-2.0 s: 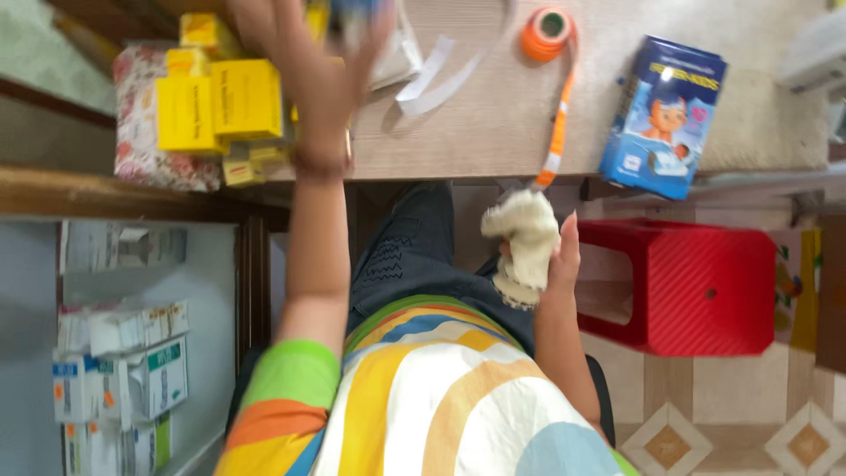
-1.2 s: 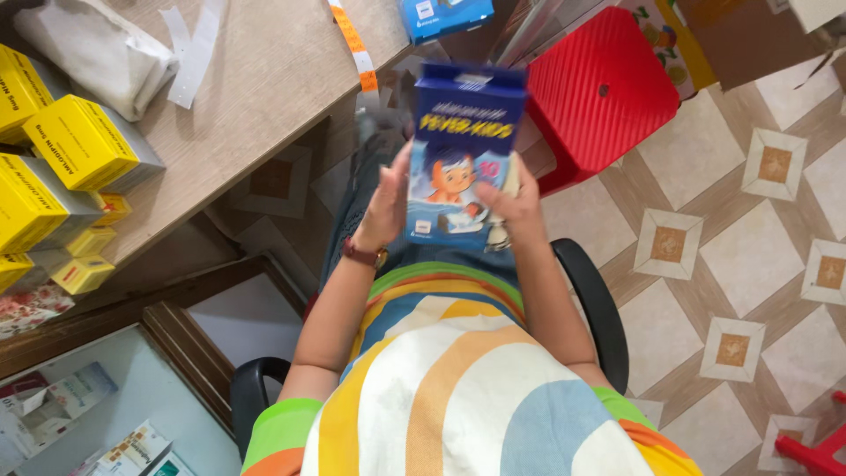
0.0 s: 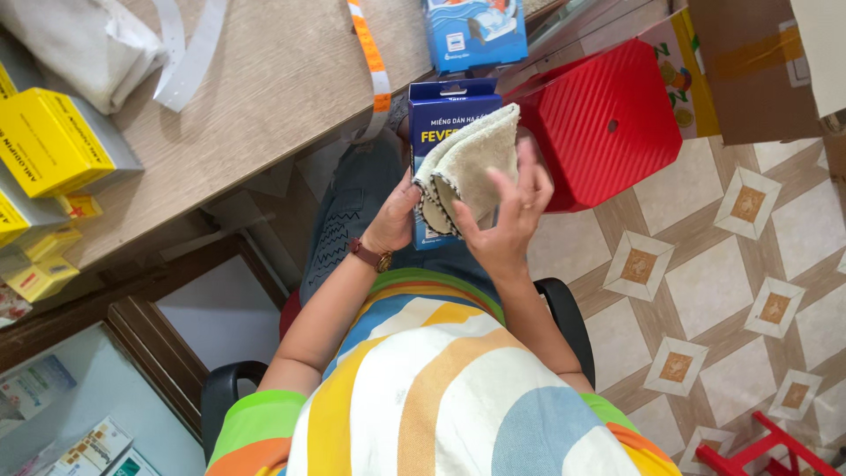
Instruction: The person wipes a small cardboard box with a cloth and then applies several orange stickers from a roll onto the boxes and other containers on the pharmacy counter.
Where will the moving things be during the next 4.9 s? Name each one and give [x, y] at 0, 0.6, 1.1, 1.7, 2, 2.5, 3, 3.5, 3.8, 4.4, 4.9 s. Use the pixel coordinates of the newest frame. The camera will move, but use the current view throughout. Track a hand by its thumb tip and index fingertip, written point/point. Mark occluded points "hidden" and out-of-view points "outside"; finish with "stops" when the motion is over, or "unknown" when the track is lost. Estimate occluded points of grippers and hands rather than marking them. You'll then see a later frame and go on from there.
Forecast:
cream wiping cloth: [469, 165] [469, 144] [483, 175] [484, 177] [524, 174] [517, 188] [511, 168] [463, 155] [406, 216] [464, 150] [457, 197]
blue Fever-Kids box: [447, 139] [429, 158] [443, 176] [439, 191] [434, 186] [449, 185] [452, 213] [436, 200] [438, 167] [435, 185] [433, 183]
left hand: [415, 186]/[439, 153] [401, 181]/[430, 149] [427, 196]/[443, 166] [402, 187]/[450, 176] [391, 190]/[443, 178] [421, 213]/[453, 183] [432, 243]/[459, 209] [408, 184]/[455, 181] [385, 175]/[436, 163] [411, 174]/[446, 168] [420, 172]/[447, 160]
right hand: [454, 201]/[490, 171] [452, 188]/[457, 166] [494, 156]/[501, 147] [460, 207]/[505, 152] [518, 170]/[548, 141] [506, 185]/[524, 157] [516, 184]/[509, 152] [441, 176]/[474, 136] [403, 249]/[398, 213] [446, 177]/[480, 135] [456, 216]/[463, 186]

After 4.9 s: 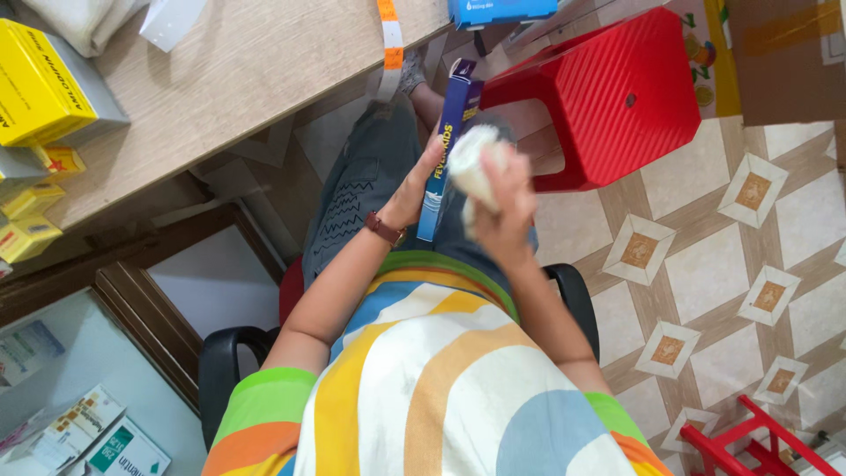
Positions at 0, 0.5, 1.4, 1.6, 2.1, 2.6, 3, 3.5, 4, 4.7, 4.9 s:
cream wiping cloth: [475, 165] [427, 205] [466, 232] [521, 261] [489, 224] [521, 184] [520, 173] [428, 187] [477, 113] [472, 218] [483, 220]
blue Fever-Kids box: [447, 152] [465, 137] [478, 148] [479, 147] [514, 169] [516, 201] [474, 190] [452, 155] [441, 188] [434, 198] [435, 192]
left hand: [434, 139]/[462, 128] [417, 137]/[472, 155] [414, 108]/[490, 118] [405, 108]/[487, 116] [441, 136]/[455, 111] [469, 196]/[479, 137] [434, 171]/[478, 171] [415, 129]/[477, 136] [414, 160]/[456, 146] [366, 144]/[461, 127] [374, 134]/[449, 126]
right hand: [472, 187]/[482, 154] [447, 224]/[420, 204] [476, 255]/[461, 242] [528, 274]/[538, 244] [483, 247]/[493, 223] [518, 202]/[528, 183] [513, 185]/[541, 150] [423, 211]/[420, 186] [446, 146]/[485, 103] [488, 234]/[469, 222] [493, 226]/[499, 196]

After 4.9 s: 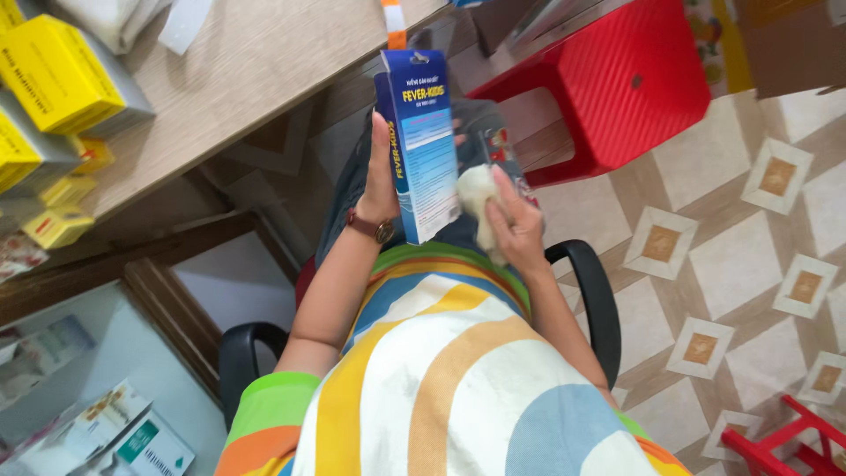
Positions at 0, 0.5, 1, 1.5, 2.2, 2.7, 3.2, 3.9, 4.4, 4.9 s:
cream wiping cloth: [478, 201] [478, 191] [478, 182] [501, 92] outside outside stops
blue Fever-Kids box: [419, 148] [423, 66] outside outside outside outside outside outside outside outside
orange sticker roll with trailing strip: [394, 21] [394, 21] [394, 21] outside outside outside outside outside outside outside
left hand: [368, 117]/[441, 109] [463, 115]/[408, 62] [428, 89]/[409, 33] [407, 16]/outside [372, 5]/outside [390, 4]/outside [384, 5]/outside [363, 18]/outside [374, 33]/[364, 5] [385, 67]/[387, 53]
right hand: [488, 206]/[492, 175] [462, 196]/[478, 168] [498, 139]/[501, 100] [513, 51]/[485, 53] outside outside [433, 58]/[446, 32] outside [407, 80]/[404, 83] [401, 85]/[397, 87]

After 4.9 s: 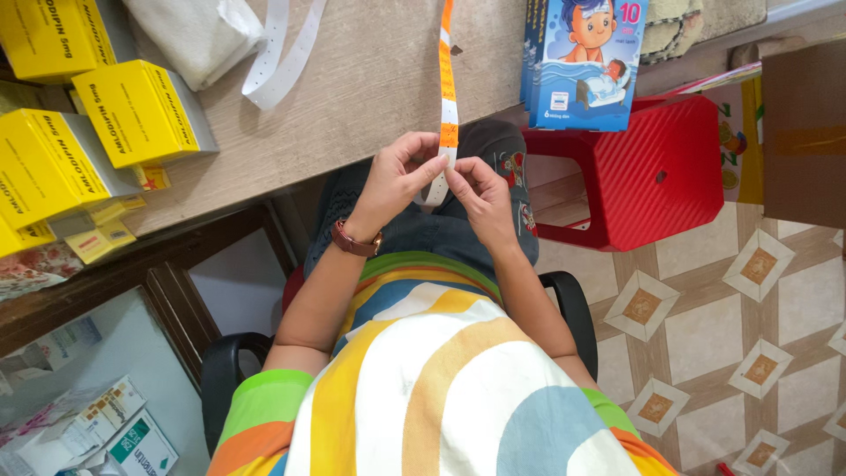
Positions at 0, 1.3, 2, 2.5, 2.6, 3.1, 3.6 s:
blue Fever-Kids box: [588, 56] [588, 56] [588, 56] [585, 40] stops
orange sticker roll with trailing strip: [448, 99] [464, 118] [441, 104] [440, 88] [439, 85] [442, 87] [427, 100]
left hand: [442, 161]/[444, 144] [425, 191]/[431, 155] [438, 89]/[441, 66] [435, 87]/[436, 47] [436, 87]/[434, 45] [440, 79]/[443, 49] [422, 83]/[426, 53]
right hand: [451, 176]/[446, 174] [467, 124]/[465, 121] [532, 159]/[540, 129] [610, 93]/[596, 75] [619, 92]/[604, 74] [480, 152]/[473, 139] [503, 148]/[491, 148]

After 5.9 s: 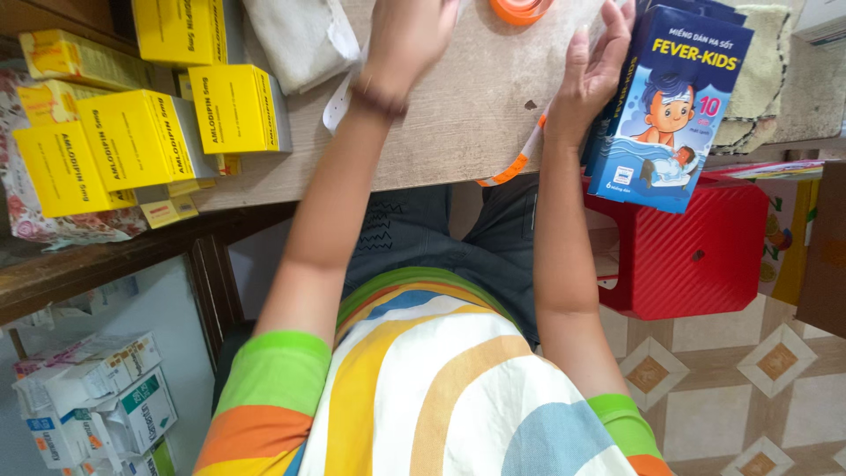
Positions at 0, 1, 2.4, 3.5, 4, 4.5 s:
blue Fever-Kids box: [671, 108] [671, 108] [628, 175] [465, 267] [473, 267] [472, 268]
blue Fever-Kids box: [611, 112] [611, 112] [573, 160] [457, 192] [479, 216] [481, 216]
blue Fever-Kids box: [596, 112] [596, 112] [562, 159] [508, 184] [488, 189] [487, 186]
white backing strip with orange stickers: [338, 103] [456, 147] [433, 115] [398, 96] [426, 104] [430, 94]
left hand: [455, 11]/[449, 13] [441, 211]/[444, 188] [430, 168]/[435, 154] [404, 163]/[404, 147] [435, 176]/[430, 163] [429, 166]/[425, 150]
right hand: [578, 30]/outside [450, 219]/[449, 207] [645, 220]/[629, 188] [490, 296]/[504, 224] [491, 283]/[495, 222] [483, 280]/[494, 223]

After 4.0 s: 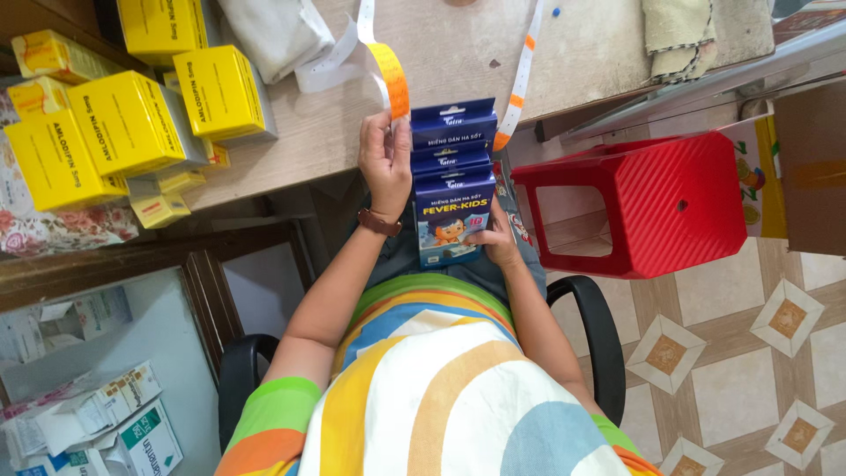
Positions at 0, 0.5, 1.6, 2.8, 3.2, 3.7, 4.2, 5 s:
blue Fever-Kids box: [453, 216] [454, 218] [441, 217] [426, 218] [415, 205] stops
blue Fever-Kids box: [451, 161] [453, 160] [434, 167] [420, 164] [405, 154] stops
blue Fever-Kids box: [453, 127] [452, 122] [430, 126] [421, 128] [415, 100] stops
white backing strip with orange stickers: [391, 77] [393, 67] [367, 74] [377, 97] [380, 84] [422, 43] [442, 81] [431, 76]
left hand: [405, 123]/[398, 113] [398, 113]/[393, 99] [368, 119]/[363, 102] [375, 136]/[375, 118] [372, 132]/[372, 108] [413, 53]/[403, 13] [388, 111]/[398, 72] [354, 95]/[338, 46]
right hand: [476, 240]/[470, 184] [467, 240]/[470, 185] [464, 235]/[466, 180] [459, 223]/[474, 169] [487, 182]/[490, 159] [413, 125]/[406, 106] [462, 53]/[450, 43] [552, 54]/[542, 48]

